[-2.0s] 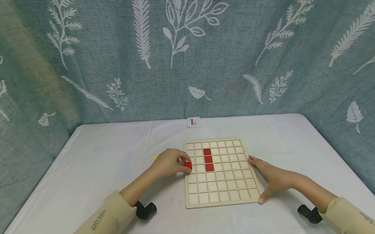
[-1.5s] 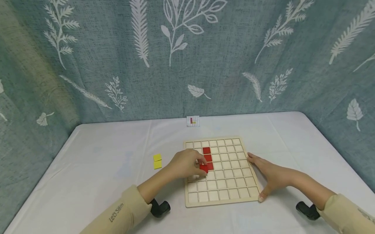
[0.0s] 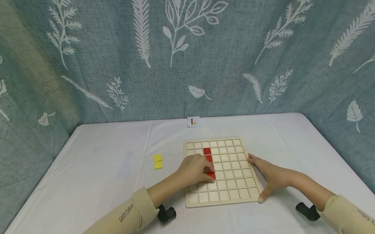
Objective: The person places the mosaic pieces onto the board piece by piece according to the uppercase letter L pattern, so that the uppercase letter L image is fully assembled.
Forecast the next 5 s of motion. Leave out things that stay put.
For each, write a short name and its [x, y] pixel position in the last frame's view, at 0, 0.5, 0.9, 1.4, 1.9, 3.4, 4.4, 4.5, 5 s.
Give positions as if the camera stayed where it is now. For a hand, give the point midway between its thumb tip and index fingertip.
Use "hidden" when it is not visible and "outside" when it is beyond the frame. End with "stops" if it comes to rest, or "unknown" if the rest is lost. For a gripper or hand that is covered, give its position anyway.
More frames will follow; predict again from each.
left hand: [206, 175] [206, 175] [206, 175] [206, 175] [206, 176] [178, 166] [154, 169] stops

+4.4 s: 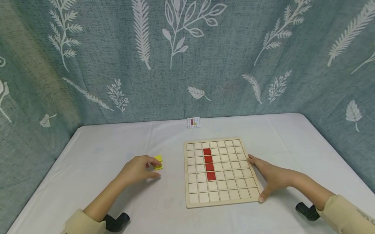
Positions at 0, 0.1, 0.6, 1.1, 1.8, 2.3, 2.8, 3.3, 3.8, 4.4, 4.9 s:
yellow square tile: [159, 166] [159, 166] [159, 166] [159, 166] [160, 166] [162, 167] [162, 168] [163, 167] [164, 167] [177, 163] [191, 159]
left hand: [154, 170] [154, 170] [152, 170] [153, 168] [154, 167] [156, 167] [156, 169] [158, 167] [160, 167] [172, 163] [186, 160]

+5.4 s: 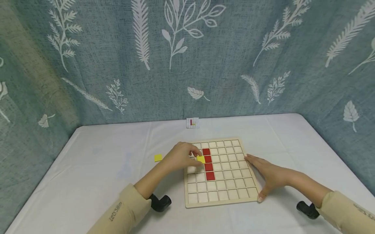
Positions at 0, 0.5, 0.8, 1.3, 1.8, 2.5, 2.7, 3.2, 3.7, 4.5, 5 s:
yellow square tile: [200, 159] [209, 161] [215, 163] [218, 172] stops
left hand: [194, 159] [203, 161] [209, 163] [212, 172] [213, 174] [214, 175] [214, 173] [212, 172] [196, 172] [160, 166] [151, 160]

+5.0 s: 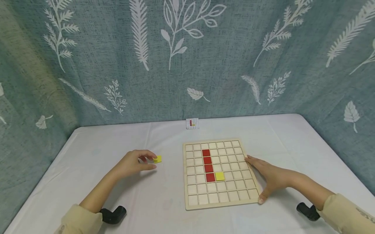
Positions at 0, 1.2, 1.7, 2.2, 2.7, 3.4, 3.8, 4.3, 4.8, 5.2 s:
yellow square tile: [158, 159] [158, 159] [158, 159] [157, 160] [158, 161] [164, 160] [179, 164] [202, 171] [222, 172] [226, 173]
left hand: [150, 161] [153, 159] [153, 159] [152, 161] [154, 161] [160, 160] [175, 165] [197, 171] [216, 173] [220, 173]

